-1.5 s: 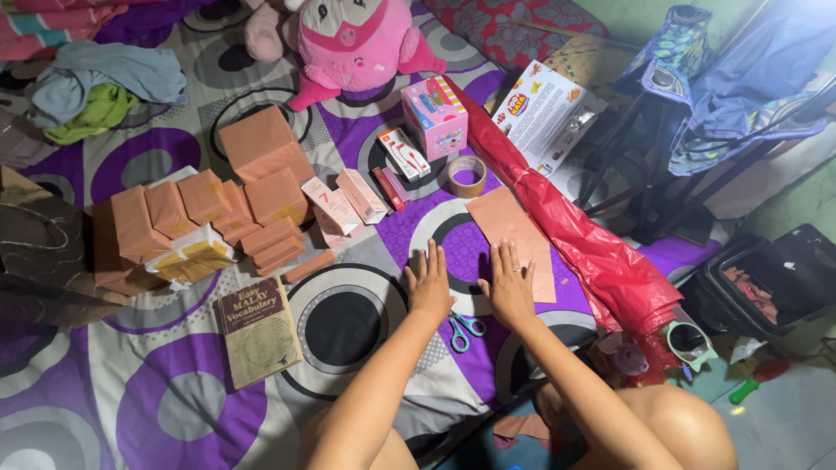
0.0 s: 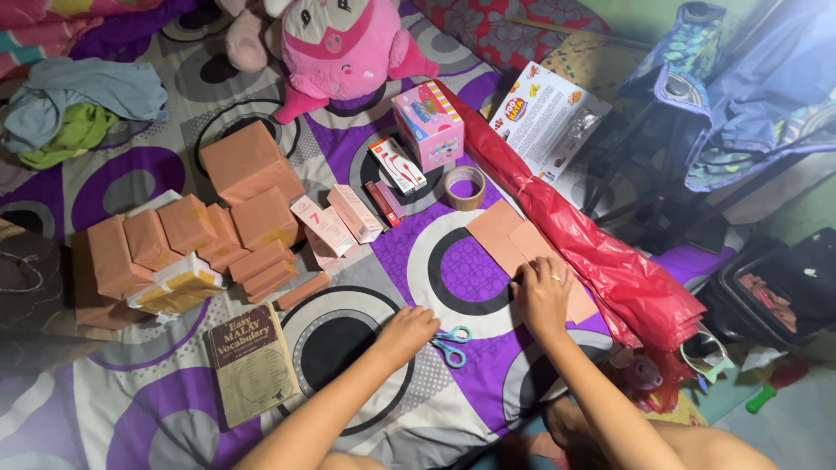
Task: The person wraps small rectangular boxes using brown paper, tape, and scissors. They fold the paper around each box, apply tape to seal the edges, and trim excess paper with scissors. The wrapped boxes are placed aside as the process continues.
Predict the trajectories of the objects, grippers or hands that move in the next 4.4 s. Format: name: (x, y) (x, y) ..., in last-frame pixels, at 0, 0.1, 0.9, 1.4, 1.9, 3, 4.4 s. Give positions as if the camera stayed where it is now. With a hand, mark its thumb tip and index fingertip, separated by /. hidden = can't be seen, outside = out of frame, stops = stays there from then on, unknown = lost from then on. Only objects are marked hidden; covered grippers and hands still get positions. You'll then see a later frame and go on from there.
blue-handled scissors: (447, 343) (428, 340) (358, 320) stops
brown paper sheet: (507, 239) (505, 239) (454, 290) (448, 292) (444, 291) stops
bunch of brown paper scraps: (568, 290) (568, 290) (568, 290) (551, 276) (539, 268) (530, 264) (546, 279)
left hand: (425, 331)/(431, 329) (406, 330)/(411, 327) (405, 311)/(398, 293) (428, 301)/(412, 283) stops
right hand: (509, 282)/(522, 261) (505, 271)/(514, 254) (480, 304)/(477, 305) (496, 266)/(501, 268) (546, 293)/(559, 279) (541, 263)/(556, 247) (400, 221)/(396, 203)

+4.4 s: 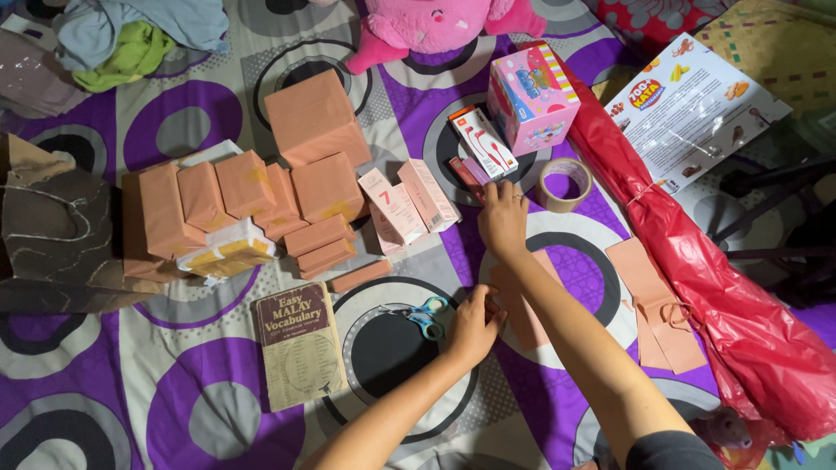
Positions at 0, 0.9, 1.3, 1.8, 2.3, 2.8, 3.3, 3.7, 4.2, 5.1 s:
brown paper sheet: (528, 300) (538, 301) (528, 306) (527, 305) (530, 286) (542, 291) (531, 282) (552, 291) (536, 305) (558, 285)
slim grey box: (453, 200) (453, 200) (453, 200) (453, 200) (541, 276) (551, 302) (531, 259) (465, 197) (457, 196) (457, 196)
slim purple box: (477, 172) (477, 172) (477, 172) (477, 172) (477, 172) (477, 172) (477, 172) (477, 172) (507, 200) (547, 287)
left hand: (504, 313)/(495, 294) (503, 312)/(494, 294) (502, 309)/(489, 284) (504, 299)/(487, 283) (501, 299)/(492, 283) (508, 300)/(498, 286) (513, 299)/(502, 294) (508, 299)/(503, 296) (508, 301)/(500, 295) (515, 305)/(529, 294)
right hand: (488, 210)/(487, 189) (472, 225)/(481, 213) (491, 199)/(500, 193) (476, 210)/(491, 202) (545, 313)/(560, 317) (553, 335)/(568, 328) (540, 296)/(553, 299) (472, 222)/(483, 213) (518, 232)/(528, 223) (540, 334)/(560, 315)

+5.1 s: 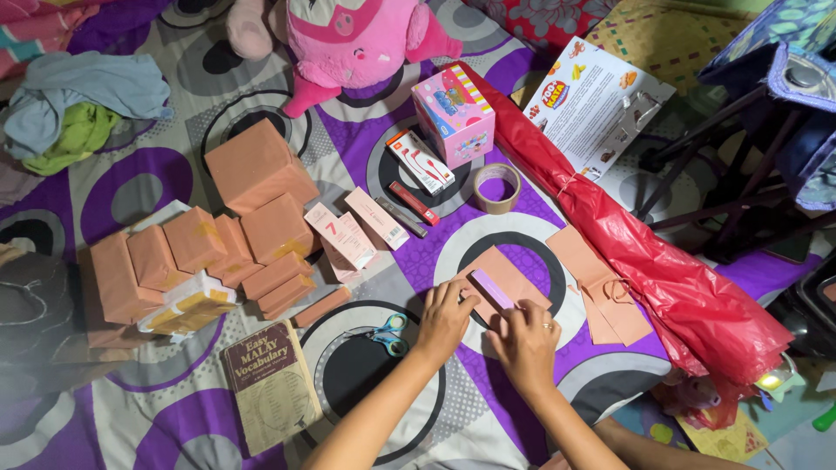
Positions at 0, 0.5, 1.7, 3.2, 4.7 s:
brown paper sheet: (500, 286) (504, 295) (499, 298) (516, 299) (511, 292)
slim purple box: (492, 290) (498, 304) (499, 307) (459, 256) (515, 298)
left hand: (466, 312)/(476, 299) (482, 314)/(482, 308) (477, 307)/(474, 304) (454, 268)/(450, 257) (492, 306)/(498, 298)
right hand: (492, 335)/(506, 313) (517, 331)/(520, 326) (526, 318)/(525, 309) (535, 312)/(535, 317) (532, 326)/(532, 313)

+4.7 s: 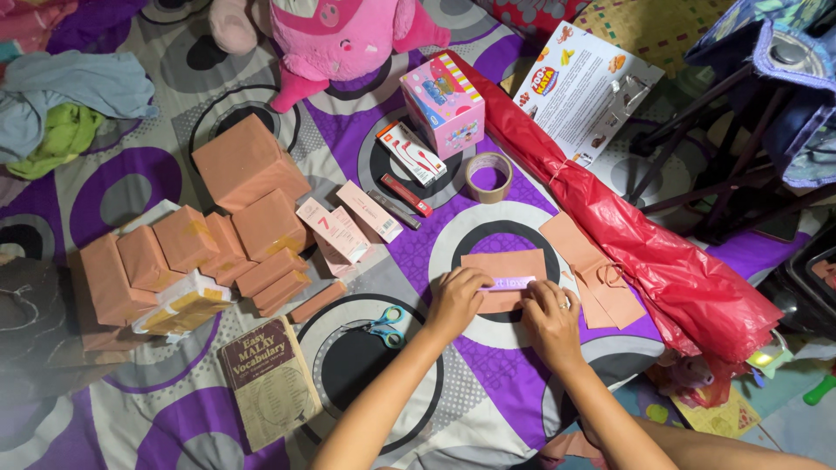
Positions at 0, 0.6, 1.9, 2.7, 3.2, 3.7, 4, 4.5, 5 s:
blue-handled scissors: (381, 326) (381, 326) (414, 322) (559, 218) (562, 207) (556, 222) (554, 229) (557, 235) (571, 234)
brown tape roll: (489, 176) (489, 176) (489, 176) (488, 171) (520, 178) (522, 198) (527, 191) (541, 190) (538, 211)
left hand: (484, 292)/(490, 284) (491, 291)/(490, 285) (410, 329)/(403, 319) (512, 187)/(494, 175) (509, 213)/(504, 203) (504, 189)/(502, 177) (518, 207)/(509, 182) (522, 201)/(518, 193) (524, 216)/(537, 206)
right hand: (524, 311)/(523, 297) (525, 295)/(522, 286) (485, 308)/(493, 271) (550, 225)/(544, 206) (530, 208)/(528, 195) (527, 230)/(530, 228) (522, 235)/(525, 217) (525, 234)/(521, 223) (538, 243)/(540, 221)

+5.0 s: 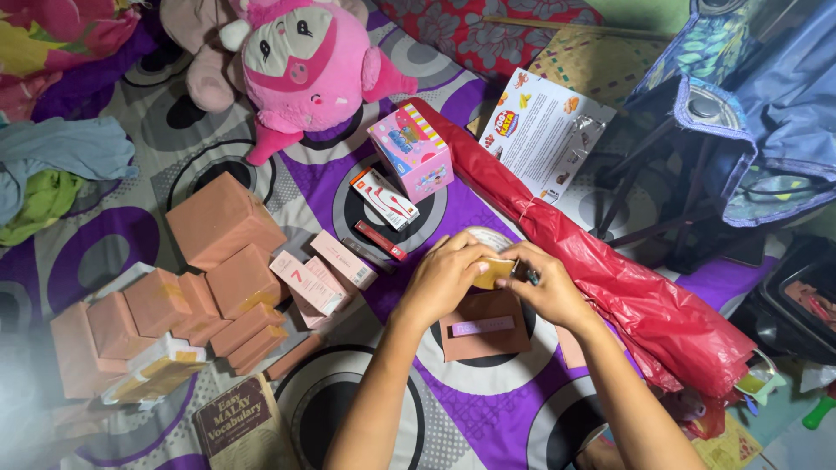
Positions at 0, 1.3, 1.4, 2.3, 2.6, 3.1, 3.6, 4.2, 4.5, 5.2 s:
blue-handled scissors: (529, 273) (540, 266) (535, 263) (522, 253) (516, 248) (535, 260) (487, 284) (484, 269) (483, 268) (530, 319)
brown tape roll: (487, 257) (498, 239) (494, 238) (475, 234) (482, 234) (488, 231) (489, 228) (493, 230) (493, 228) (485, 237)
left hand: (480, 259)/(492, 248) (484, 249)/(479, 245) (480, 248)/(476, 243) (471, 248)/(466, 239) (475, 245)/(470, 241) (465, 225)/(468, 227) (461, 230)/(469, 233) (465, 236)/(475, 238) (464, 237)/(475, 240) (450, 239)/(454, 238)
right hand: (499, 283)/(499, 261) (505, 261)/(508, 261) (501, 260)/(505, 257) (492, 254)/(494, 254) (490, 247)/(497, 247) (529, 237)/(525, 238) (485, 293)/(471, 280) (481, 253)/(464, 264) (474, 258)/(461, 265) (525, 323)/(535, 290)

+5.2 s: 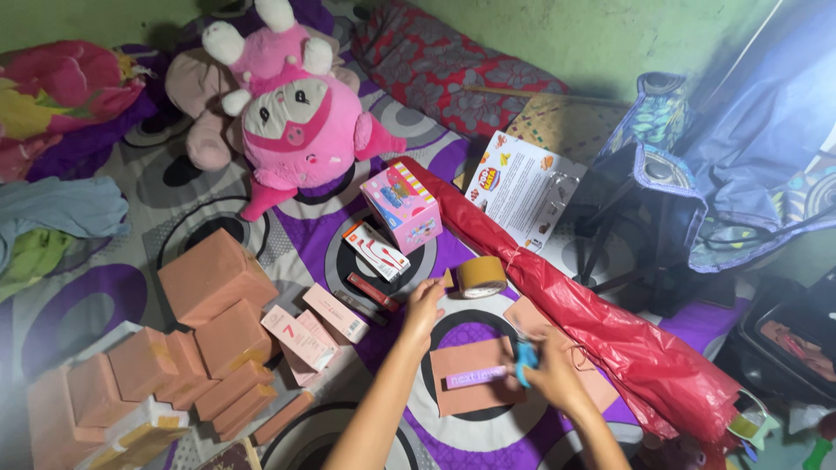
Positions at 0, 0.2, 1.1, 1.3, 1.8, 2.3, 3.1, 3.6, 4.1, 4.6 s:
blue-handled scissors: (521, 358) (560, 352) (564, 357) stops
brown paper sheet: (475, 376) (475, 376) (476, 371) (474, 367) (469, 355) (467, 353) (465, 353) (464, 353) (477, 349) (471, 354)
slim purple box: (474, 377) (474, 377) (480, 372) (482, 369) (471, 368) (460, 365) hidden hidden hidden hidden
brown tape roll: (478, 277) (478, 270) (411, 282) stops
left hand: (441, 279)/(445, 278) (448, 294)/(452, 293) (469, 374)/(466, 361) (467, 372)/(465, 367) (469, 377)/(465, 371) (464, 371)/(462, 359) (468, 366)/(461, 352) (471, 367)/(463, 352) (476, 364)/(464, 349) (479, 372)/(466, 358)
right hand: (517, 363)/(525, 329) (557, 360)/(575, 343) (512, 379)/(525, 361) (491, 409)/(487, 387) (487, 381)/(481, 363) (482, 367)/(479, 335) (482, 362)/(482, 363) (478, 371)/(483, 358) (487, 362)/(490, 354) (482, 370)/(480, 362)

